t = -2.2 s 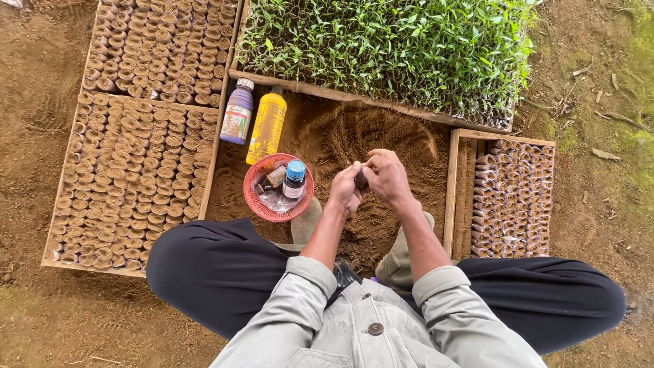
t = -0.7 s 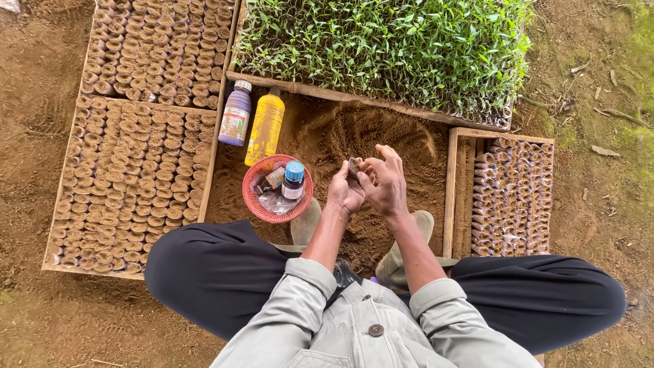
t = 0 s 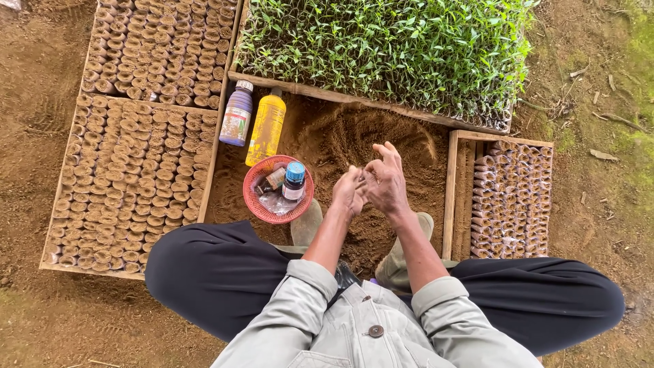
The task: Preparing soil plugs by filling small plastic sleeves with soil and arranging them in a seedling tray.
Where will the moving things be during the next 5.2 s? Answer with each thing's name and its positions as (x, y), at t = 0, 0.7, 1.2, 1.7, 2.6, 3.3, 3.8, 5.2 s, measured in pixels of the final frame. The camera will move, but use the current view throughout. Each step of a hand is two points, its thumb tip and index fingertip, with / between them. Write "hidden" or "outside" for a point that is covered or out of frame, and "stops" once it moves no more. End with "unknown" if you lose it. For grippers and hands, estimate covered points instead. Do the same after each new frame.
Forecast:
soil-filled plastic sleeve: (361, 179) (351, 179) (356, 171) (355, 166) (360, 170) (362, 175) (363, 175) (362, 167)
left hand: (353, 165)/(358, 169) (338, 165)/(352, 164) (343, 161)/(358, 158) (344, 155)/(360, 156) (344, 154)/(362, 160) (349, 158)/(364, 164) (348, 158)/(363, 163) (349, 156)/(361, 158)
right hand: (365, 171)/(367, 172) (385, 171)/(386, 164) (375, 171)/(389, 157) (352, 168)/(363, 157) (394, 168)/(390, 167) (375, 164)/(369, 161) (372, 168)/(365, 166) (369, 176)/(370, 164)

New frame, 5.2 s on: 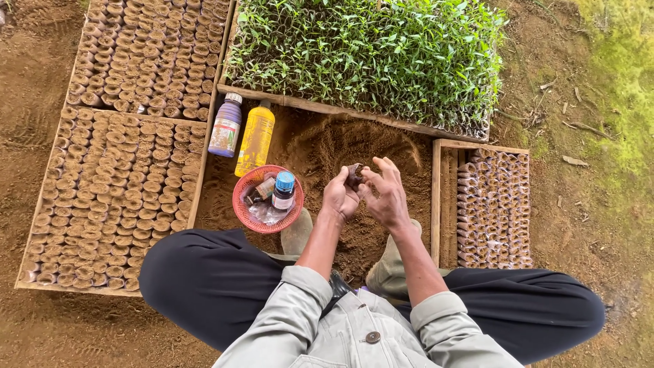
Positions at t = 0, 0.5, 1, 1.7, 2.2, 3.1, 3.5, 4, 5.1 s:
right hand: (362, 184)/(363, 172) (358, 181)/(362, 168) (367, 177)/(365, 170) (359, 182)/(358, 175) (362, 182)/(360, 179) (355, 226)/(379, 212) (350, 223)/(371, 202) (342, 219)/(345, 205) (388, 174)/(382, 172)

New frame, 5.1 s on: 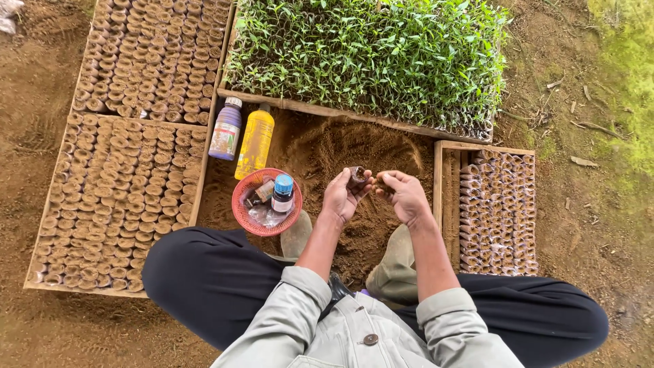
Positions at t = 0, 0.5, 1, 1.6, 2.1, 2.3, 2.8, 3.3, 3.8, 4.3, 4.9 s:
soil-filled plastic sleeve: (357, 178) (357, 180) (358, 180) (354, 179) (355, 182) (355, 182) (356, 184) (358, 187) (362, 191) (374, 189) (399, 197)
left hand: (344, 168)/(354, 168) (346, 169)/(355, 169) (347, 169)/(356, 169) (344, 169)/(353, 170) (344, 171)/(351, 174) (344, 172)/(355, 173) (347, 170)/(360, 171) (347, 174)/(359, 175) (354, 176)/(365, 177) (370, 174)/(382, 176) (395, 180)/(405, 188)
right hand: (386, 173)/(380, 172) (371, 168)/(367, 164) (366, 166)/(361, 164) (362, 180)/(360, 173) (357, 188)/(360, 184) (356, 189)/(361, 187) (354, 178)/(355, 174) (366, 180)/(368, 177) (367, 183)/(366, 179) (379, 178)/(377, 177) (403, 187)/(405, 184)

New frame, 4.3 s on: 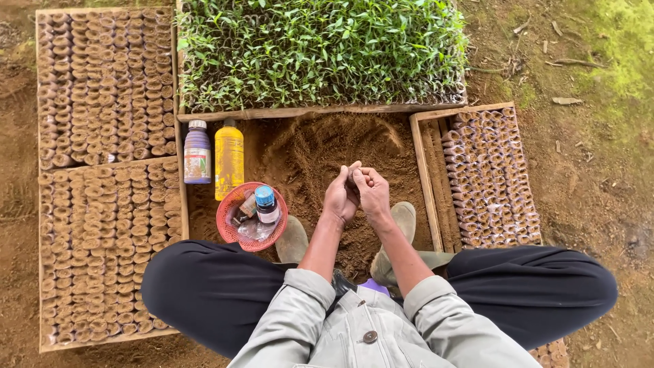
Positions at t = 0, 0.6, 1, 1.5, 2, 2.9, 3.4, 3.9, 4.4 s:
soil-filled plastic sleeve: (353, 180) (380, 182) (393, 186) (443, 149) (440, 128) hidden hidden hidden hidden
left hand: (346, 165)/(360, 164) (373, 164)/(385, 170) (385, 172)/(391, 181) (400, 178)/(401, 181) (396, 173)/(397, 176) (343, 184)/(345, 185) (316, 181)/(320, 188) (309, 198)/(309, 201) (309, 201)/(306, 206)
right hand: (354, 169)/(351, 168) (380, 171)/(382, 168) (402, 180)/(399, 176) (450, 148)/(450, 143) (445, 126)/(444, 123) (415, 135)/(415, 132) (328, 157)/(334, 172) (282, 168)/(281, 170) (257, 196)/(257, 199)

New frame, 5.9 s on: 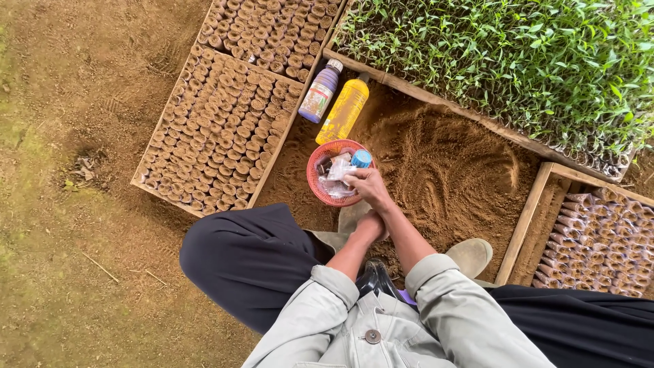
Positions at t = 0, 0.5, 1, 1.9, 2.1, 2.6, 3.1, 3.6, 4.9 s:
empty clear plastic sleeve: (341, 171) (368, 170) (393, 184) (409, 207) (406, 205) (404, 205) (411, 201) (412, 203) (414, 208)
left hand: (386, 227)/(381, 225) (361, 196)/(364, 197) (381, 179)/(383, 182) (411, 192)/(409, 194) (407, 190)/(404, 193) (403, 192)/(398, 196) (412, 196)/(407, 195) (411, 197)/(409, 198) (415, 204)/(412, 205)
right hand: (345, 178)/(342, 175) (366, 171)/(362, 170) (394, 192)/(393, 196) (414, 203)/(409, 213) (428, 205)/(419, 208) (399, 210)/(410, 206) (420, 207)/(419, 209) (426, 203)/(423, 201) (421, 204)/(420, 206)

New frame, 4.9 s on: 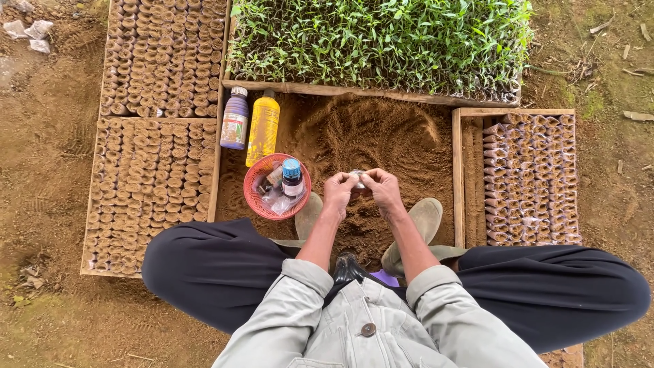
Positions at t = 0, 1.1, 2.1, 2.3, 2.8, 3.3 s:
right hand: (361, 173)/(362, 175) (362, 183)/(364, 184) (362, 185)/(363, 187) stops

